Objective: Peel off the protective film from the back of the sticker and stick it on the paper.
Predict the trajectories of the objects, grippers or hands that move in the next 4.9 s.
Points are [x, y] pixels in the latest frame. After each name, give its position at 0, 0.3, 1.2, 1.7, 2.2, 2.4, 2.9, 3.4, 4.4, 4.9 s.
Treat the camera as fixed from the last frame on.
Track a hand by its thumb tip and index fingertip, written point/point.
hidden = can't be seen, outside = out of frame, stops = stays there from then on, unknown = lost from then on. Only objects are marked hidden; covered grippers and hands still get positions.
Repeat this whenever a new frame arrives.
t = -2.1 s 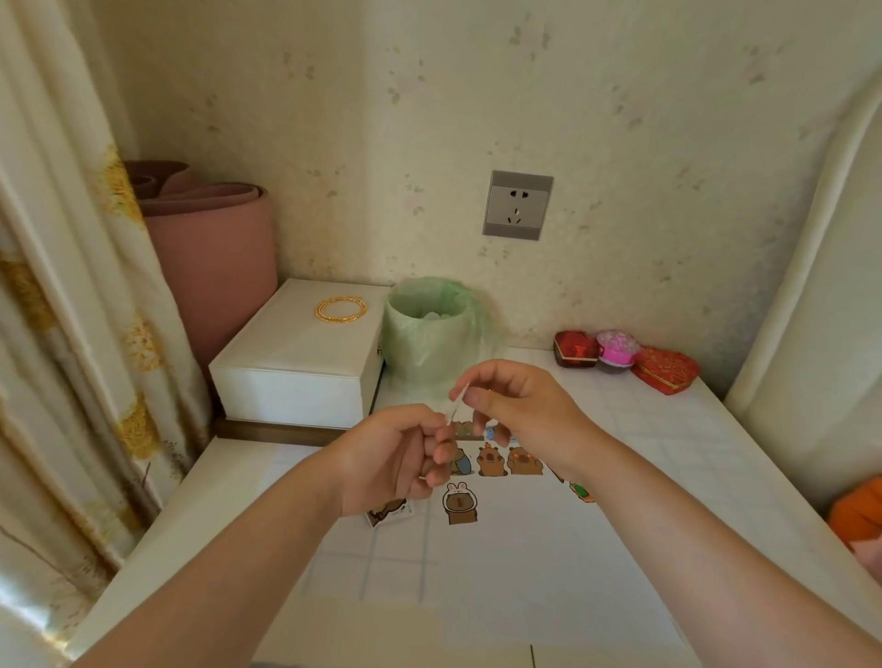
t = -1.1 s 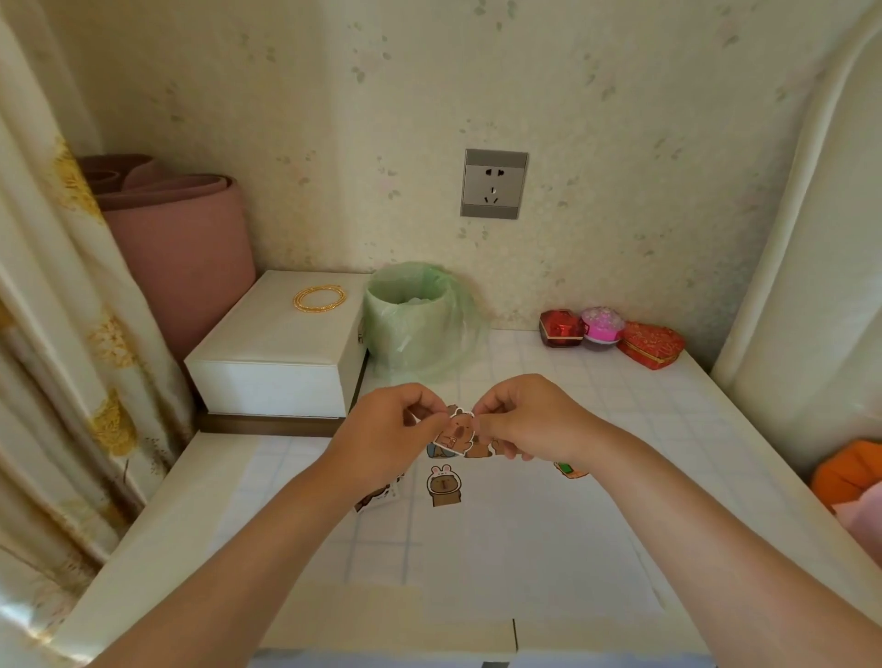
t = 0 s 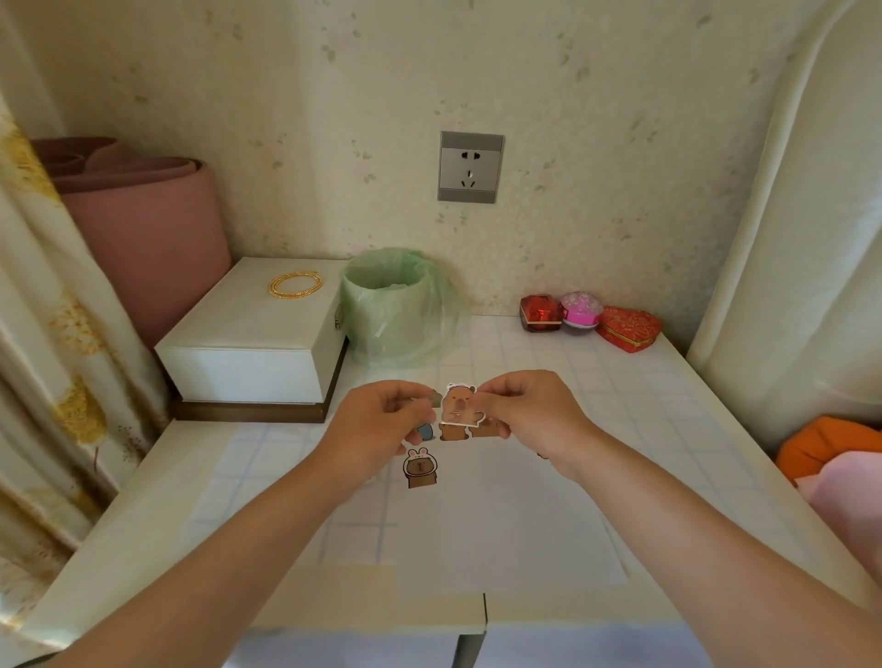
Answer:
waving capybara sticker: [460, 406] [467, 456] [457, 462] stops
left hand: [423, 404]/[434, 394] [439, 468]/[438, 426] [445, 489]/[438, 422] [437, 492]/[456, 459] [444, 492]/[473, 452] [449, 497]/[469, 461] [444, 519]/[438, 477] [446, 515]/[432, 497] [465, 514]/[450, 437] [450, 516]/[434, 437]
right hand: [475, 398]/[474, 402] [470, 446]/[478, 453] [457, 449]/[465, 461] [456, 449]/[468, 458] [462, 453]/[463, 438] [480, 477]/[474, 483] [489, 499]/[477, 480] [477, 483]/[470, 446] [475, 521]/[461, 454] [452, 517]/[445, 449]

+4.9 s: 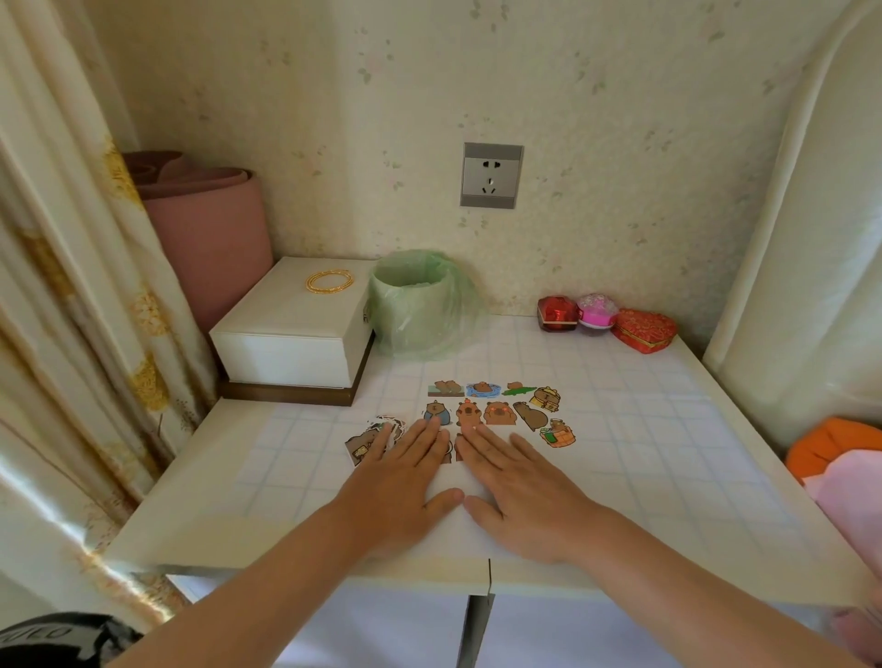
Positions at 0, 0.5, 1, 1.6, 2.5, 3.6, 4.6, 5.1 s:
capybara with drink sticker: [361, 445] [363, 442] [364, 439] [368, 413] [449, 365] [466, 364] [458, 355] [456, 356]
left hand: [460, 488]/[449, 421] [427, 431]/[431, 387] [379, 442]/[370, 430] [371, 423]/[366, 418] [445, 364]/[439, 368] [480, 368]/[475, 370] [475, 355]/[473, 355] [471, 363]/[469, 361]
right hand: [462, 492]/[458, 432] [466, 440]/[456, 412] [382, 427]/[382, 428] [380, 413]/[379, 412] [465, 381]/[462, 385] [495, 369]/[488, 373] [488, 355]/[482, 365] [487, 367]/[477, 379]

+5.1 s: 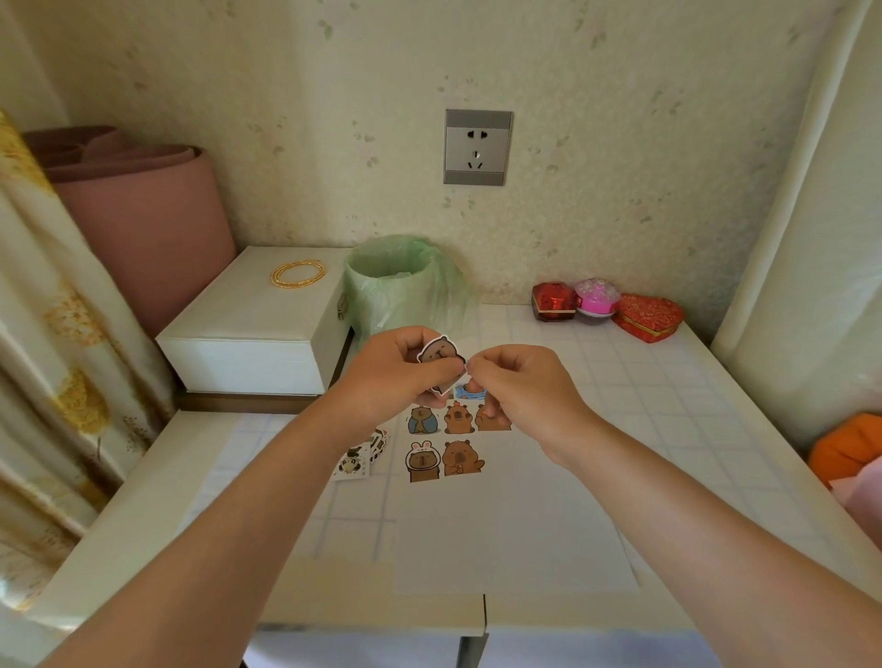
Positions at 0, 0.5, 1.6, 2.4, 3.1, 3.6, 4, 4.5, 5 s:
capybara with drink sticker: [441, 359] [440, 361] [455, 354] [436, 360] [381, 335] [316, 323] [321, 319] [406, 340] [468, 329]
white sticker backing film: hidden hidden hidden [463, 353] [416, 336] [386, 259] hidden hidden hidden
left hand: [459, 367]/[457, 364] [461, 365]/[458, 365] [467, 362]/[469, 365] [448, 364]/[453, 371] [351, 336]/[355, 342] [286, 334]/[294, 342] [296, 331]/[297, 341] [390, 368]/[382, 376] [451, 359]/[465, 382]
right hand: [477, 370]/[467, 384] [476, 363]/[466, 380] [480, 358]/[467, 370] [470, 353]/[460, 371] [442, 335]/[432, 346] [400, 256]/[390, 268] [378, 254]/[369, 263] [420, 336]/[405, 314] [474, 333]/[463, 340]

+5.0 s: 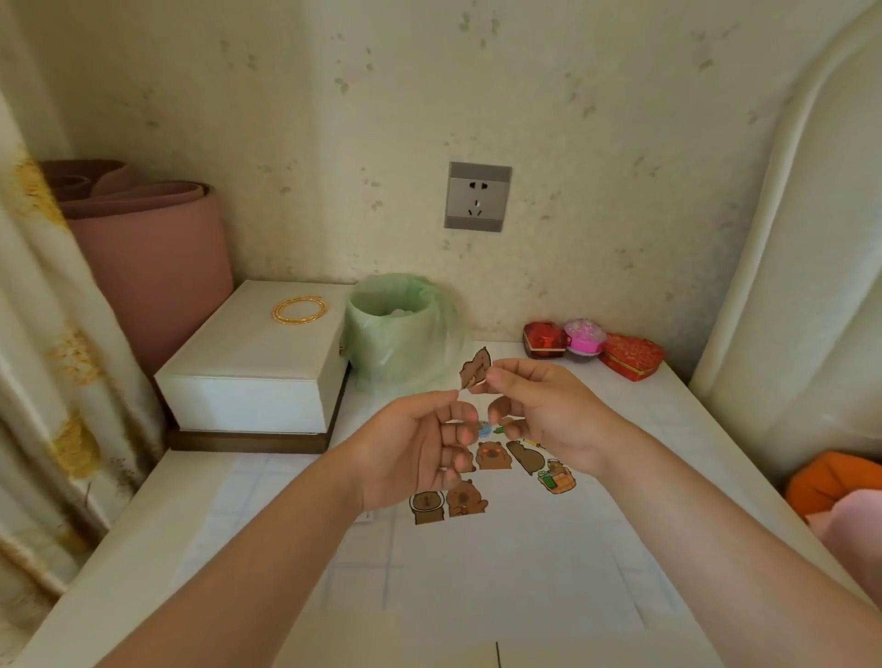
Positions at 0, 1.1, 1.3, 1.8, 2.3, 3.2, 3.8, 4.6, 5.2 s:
capybara with drink sticker: [477, 370] [470, 439] [460, 462] [444, 551] [429, 554] [430, 556] [434, 562] stops
left hand: [465, 401]/[479, 423] [454, 437]/[454, 445] [436, 462]/[444, 474] [403, 529]/[414, 480] [408, 543]/[426, 481] [425, 539]/[427, 495] [419, 558]/[440, 537] [422, 589]/[445, 558] [408, 598]/[411, 601]
right hand: [484, 374]/[471, 381] [487, 426]/[482, 429] [479, 446]/[474, 451] [447, 527]/[457, 532] [436, 531]/[446, 536] [438, 536]/[445, 547] [434, 528]/[440, 502] [459, 606]/[449, 594] [465, 602]/[455, 601]

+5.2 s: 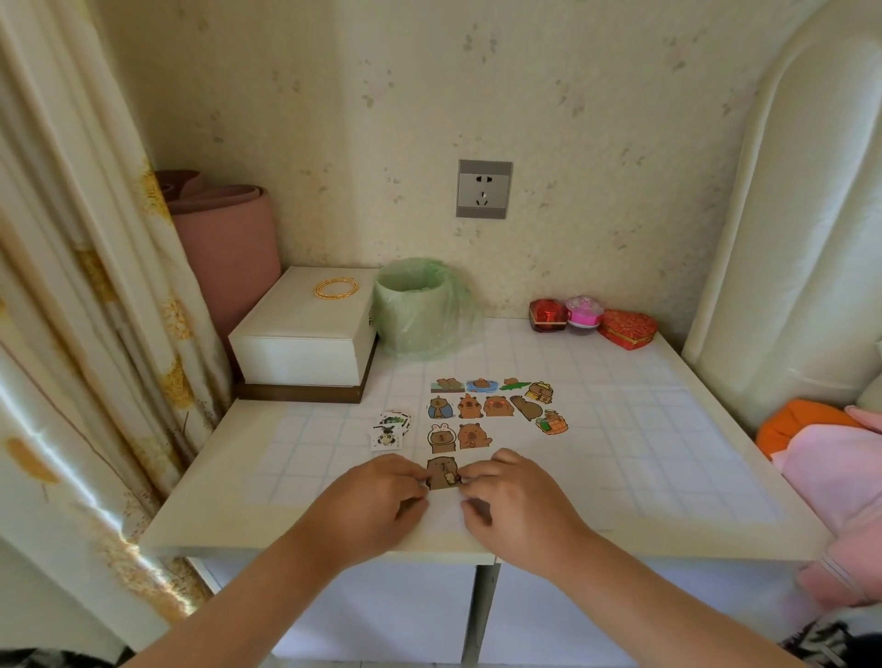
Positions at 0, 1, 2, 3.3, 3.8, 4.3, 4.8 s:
square panda sticker: [386, 437] [386, 437] [386, 437] [386, 437] [388, 432] [397, 378] [425, 354]
left hand: [424, 496]/[427, 505] [440, 517]/[437, 470] [435, 510]/[439, 483] [377, 423]/[385, 402] [390, 434]/[393, 422] [386, 360]/[394, 372] [422, 325]/[427, 349]
right hand: [468, 502]/[461, 506] [462, 495]/[461, 470] [447, 524]/[438, 461] [420, 434]/[409, 418] [386, 438]/[385, 419] [413, 375]/[409, 377] [439, 357]/[440, 362]

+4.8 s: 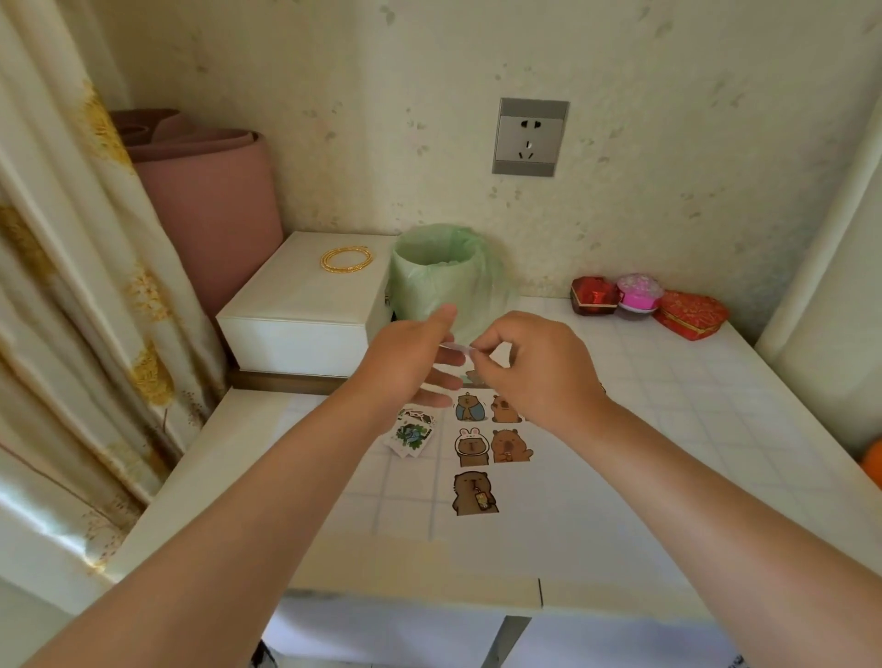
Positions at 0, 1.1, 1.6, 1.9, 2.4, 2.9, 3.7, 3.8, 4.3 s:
square panda sticker: [456, 347] [521, 362] [504, 352] [506, 355] [505, 348] stops
left hand: [453, 311]/[458, 340] [525, 353]/[532, 361] [514, 347]/[512, 344] [522, 349]/[519, 347] [509, 342]/[513, 340] [514, 341]/[514, 339] stops
right hand: [474, 351]/[474, 358] [532, 343]/[529, 345] [527, 345]/[516, 353] [527, 349]/[520, 355] [529, 341]/[518, 349] [530, 339]/[520, 347] [536, 336]/[519, 353] [535, 335]/[520, 351] [528, 341]/[521, 346]

